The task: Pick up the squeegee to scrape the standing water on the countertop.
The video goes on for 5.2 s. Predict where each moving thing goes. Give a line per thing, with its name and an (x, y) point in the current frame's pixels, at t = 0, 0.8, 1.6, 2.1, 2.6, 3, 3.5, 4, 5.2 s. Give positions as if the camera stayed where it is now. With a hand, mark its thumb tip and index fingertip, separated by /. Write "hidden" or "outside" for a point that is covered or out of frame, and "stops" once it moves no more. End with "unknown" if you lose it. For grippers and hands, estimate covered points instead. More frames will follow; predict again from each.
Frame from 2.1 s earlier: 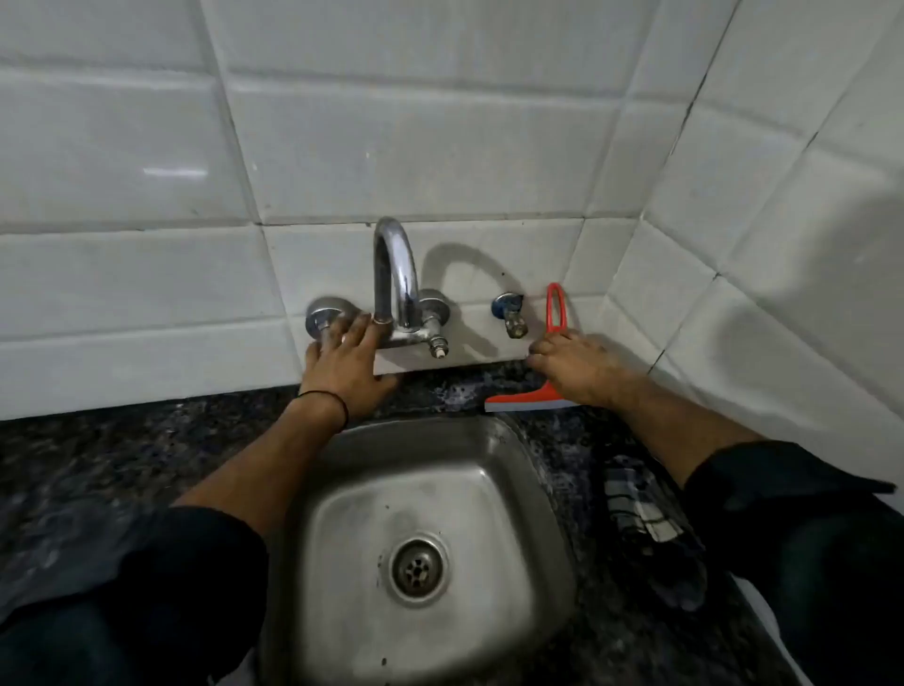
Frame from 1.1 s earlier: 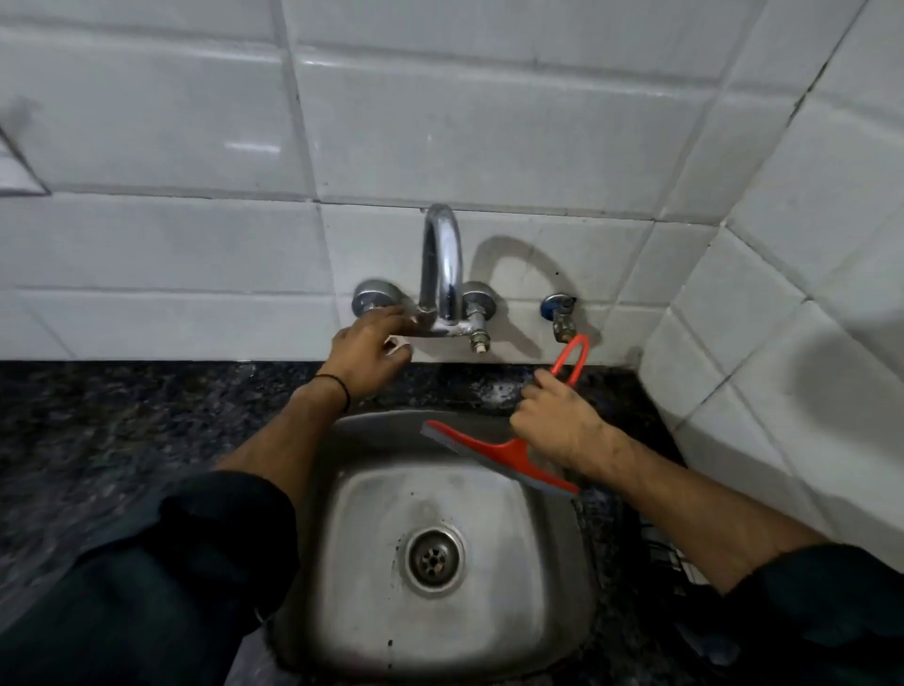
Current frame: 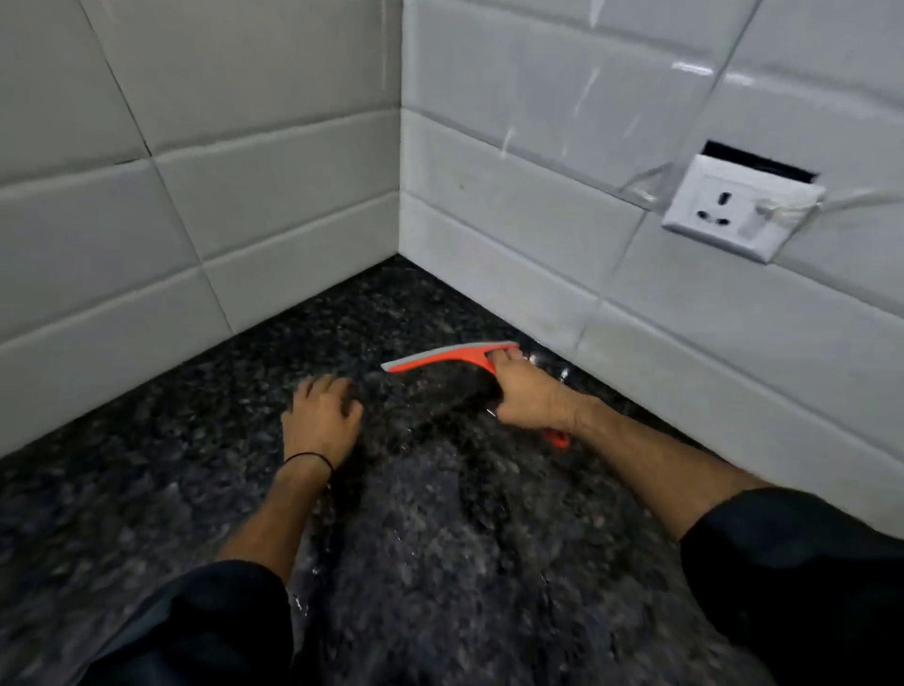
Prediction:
orange squeegee: (484, 359) (354, 266) (538, 391) (424, 317) (275, 306) (313, 342) (458, 427) (342, 423) (402, 530)
left hand: (358, 401)/(351, 383) (354, 374)/(319, 342) (387, 411)/(352, 382) (329, 445)/(277, 409) (321, 446)/(271, 412) (317, 444)/(267, 410) (343, 491)/(299, 459) (245, 665)/(116, 620) outside/(123, 632)
right hand: (498, 412)/(497, 374) (377, 270)/(358, 266) (567, 403)/(539, 395) (443, 352)/(432, 334) (305, 306)/(295, 302) (335, 338)/(328, 330) (485, 434)/(461, 426) (384, 421)/(344, 424) (467, 517)/(409, 520)

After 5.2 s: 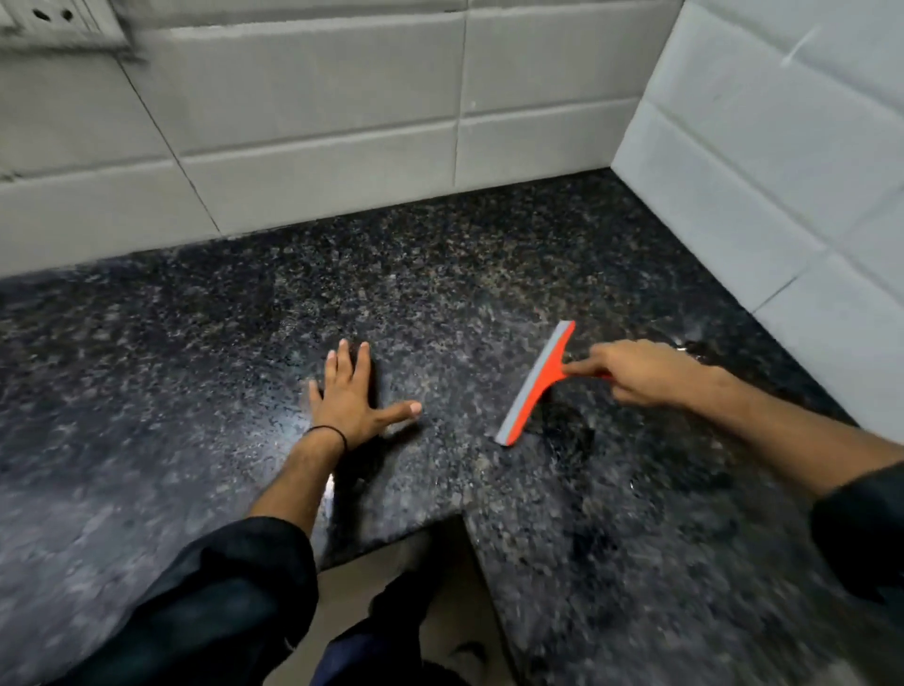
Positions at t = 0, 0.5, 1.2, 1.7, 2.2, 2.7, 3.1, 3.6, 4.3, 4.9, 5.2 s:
orange squeegee: (557, 372) (532, 380) (535, 515) (725, 560) (602, 349) (606, 394) (722, 525) outside (646, 292) (843, 476) outside
left hand: (423, 406)/(362, 342) (445, 520)/(397, 427) (409, 544)/(397, 427) (501, 522)/(472, 420) (543, 520)/(509, 403) (540, 514)/(494, 395) (540, 516)/(495, 397) (594, 493)/(557, 386) (602, 476)/(571, 364) (599, 471)/(560, 365) (658, 495)/(624, 390)
right hand: (616, 385)/(564, 370) (595, 381)/(532, 374) (613, 526)/(538, 507) (815, 558)/(720, 544) (667, 365)/(605, 343) (661, 405)/(607, 390) (804, 560)/(721, 517) outside (681, 311)/(638, 293) (896, 508)/(855, 484) outside

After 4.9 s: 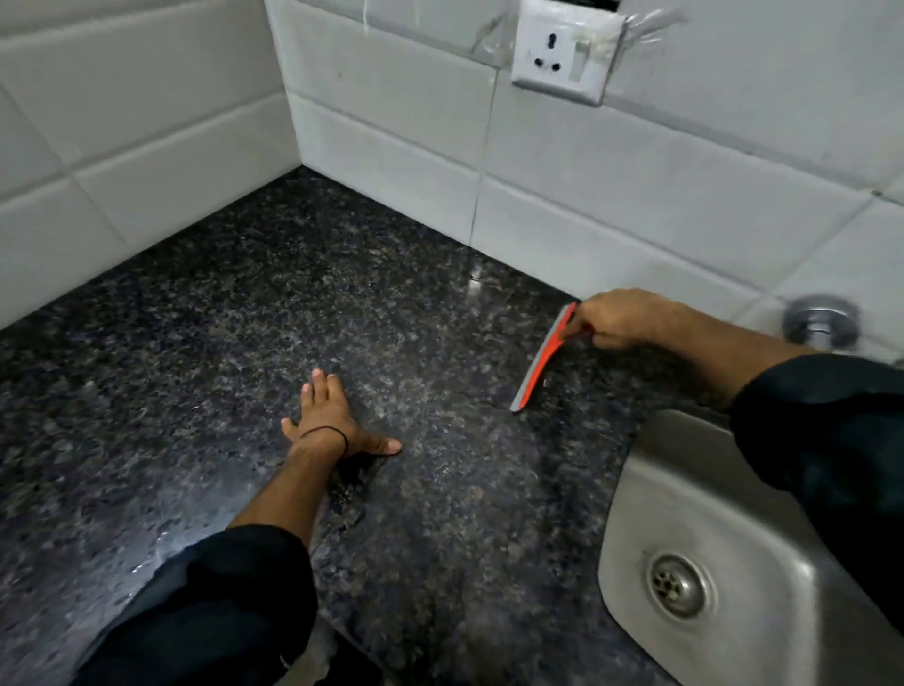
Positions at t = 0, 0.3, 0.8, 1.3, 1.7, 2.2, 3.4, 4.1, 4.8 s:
orange squeegee: (559, 339) (661, 388) (476, 259) (460, 277) (625, 361) (595, 359) (637, 456) (427, 410) (550, 509)
left hand: (401, 449)/(327, 375) (454, 438)/(391, 365) (467, 447)/(401, 357) (460, 444)/(397, 354) (457, 435)/(390, 358) (442, 468)/(378, 408) (426, 493)/(357, 439) (366, 565)/(266, 538) (362, 595)/(277, 547)
right hand: (593, 343)/(570, 340) (703, 388)/(666, 387) (506, 271)/(478, 261) (480, 277)/(477, 278) (646, 375)/(639, 367) (629, 363)/(614, 356) (689, 469)/(646, 448) (471, 431)/(441, 413) (606, 526)/(552, 505)

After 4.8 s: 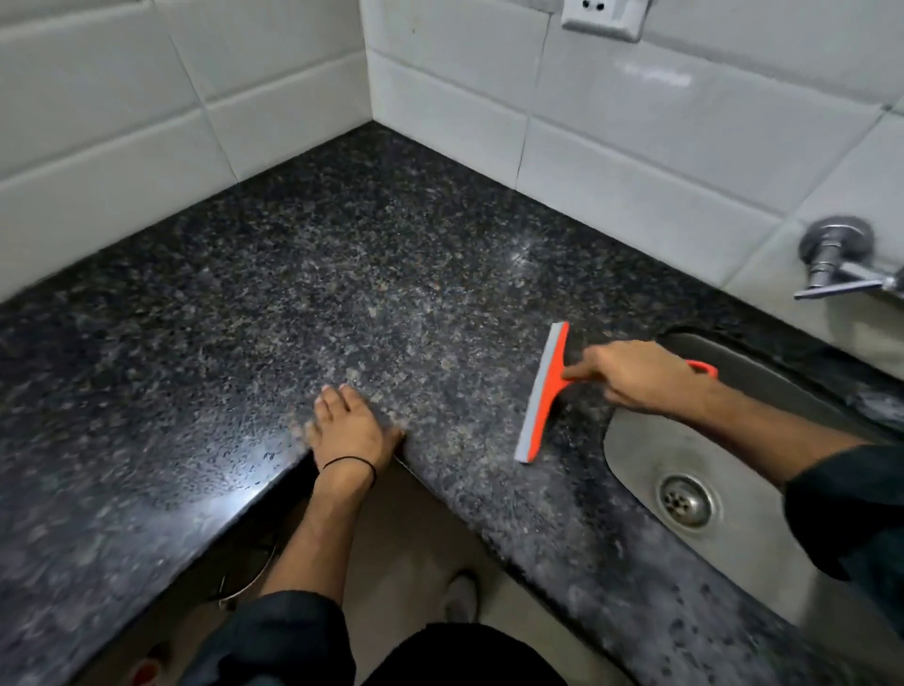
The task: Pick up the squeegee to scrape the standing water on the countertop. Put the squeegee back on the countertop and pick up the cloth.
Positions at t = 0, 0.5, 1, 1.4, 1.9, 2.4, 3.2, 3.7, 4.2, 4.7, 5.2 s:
orange squeegee: (561, 379) (760, 482) (796, 494) outside outside outside outside stops
checkered cloth: hidden hidden outside outside outside outside outside outside outside outside (827, 506)
left hand: (402, 424)/(340, 382) (532, 508)/(519, 457) (580, 522)/(579, 496) (744, 448)/(733, 432) (900, 398)/outside outside outside outside outside outside (685, 436)/(688, 438)
right hand: (606, 385)/(563, 373) (817, 496)/(748, 475) (823, 532)/(788, 466) outside/(892, 504) outside outside outside outside outside outside (849, 504)/(849, 454)

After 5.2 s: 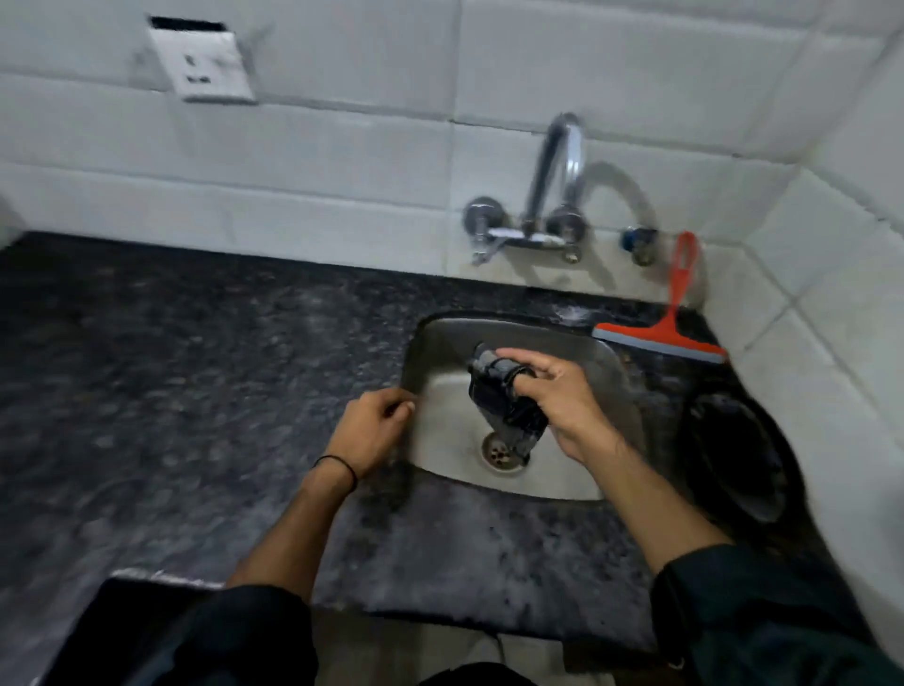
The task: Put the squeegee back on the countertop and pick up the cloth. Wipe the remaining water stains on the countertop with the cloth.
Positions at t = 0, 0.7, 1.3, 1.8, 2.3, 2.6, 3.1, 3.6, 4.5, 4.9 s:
checkered cloth: (506, 399) (103, 386) outside outside outside outside outside outside outside (16, 336)
left hand: (409, 405)/(416, 405) outside outside outside outside outside outside outside outside outside
right hand: (514, 389)/(498, 357) (111, 379)/(79, 355) outside/(6, 251) outside outside outside outside outside outside outside

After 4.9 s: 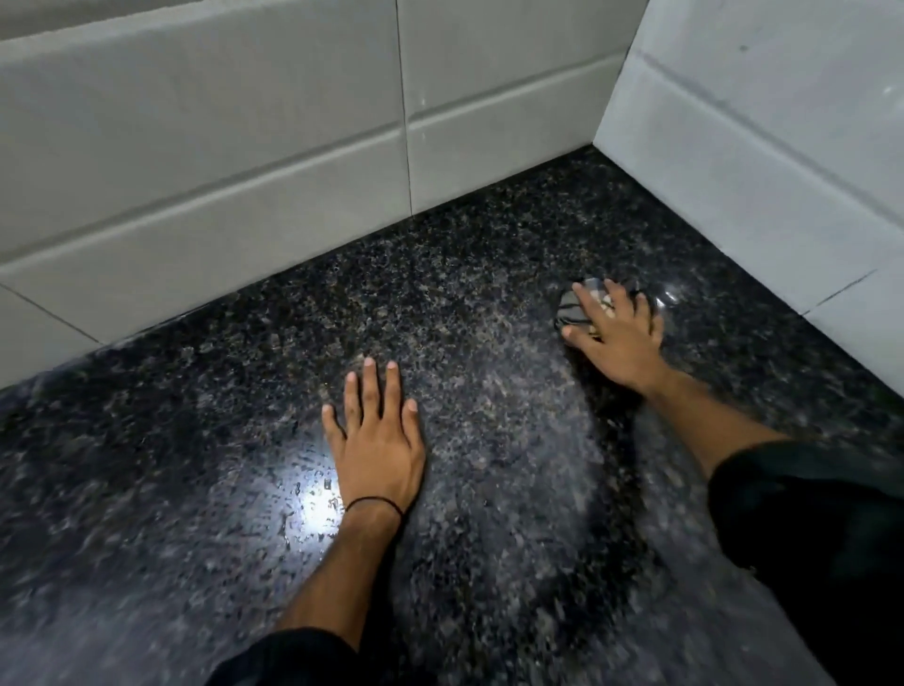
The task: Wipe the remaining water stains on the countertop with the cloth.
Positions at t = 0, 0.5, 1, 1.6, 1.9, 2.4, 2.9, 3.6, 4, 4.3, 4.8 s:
checkered cloth: (593, 307) (573, 436) (605, 568) (693, 412) (626, 326) (611, 222) (827, 371) (852, 397) (622, 571) (863, 512) outside
left hand: (404, 404)/(385, 366) (406, 414)/(392, 376) (467, 496)/(447, 440) (514, 413)/(505, 374) (544, 346)/(531, 311) (551, 334)/(538, 295) (553, 330)/(539, 295) (567, 441)/(558, 394) (563, 442)/(558, 397) (562, 446)/(555, 399) (571, 635)/(572, 561)
right hand: (565, 329)/(578, 290) (552, 475)/(547, 414) (604, 630)/(584, 546) (665, 433)/(679, 380) (597, 349)/(612, 305) (584, 236)/(601, 206) (784, 381)/(814, 348) (793, 390)/(832, 366) (583, 622)/(597, 537) (803, 505)/(851, 476) outside/(748, 644)

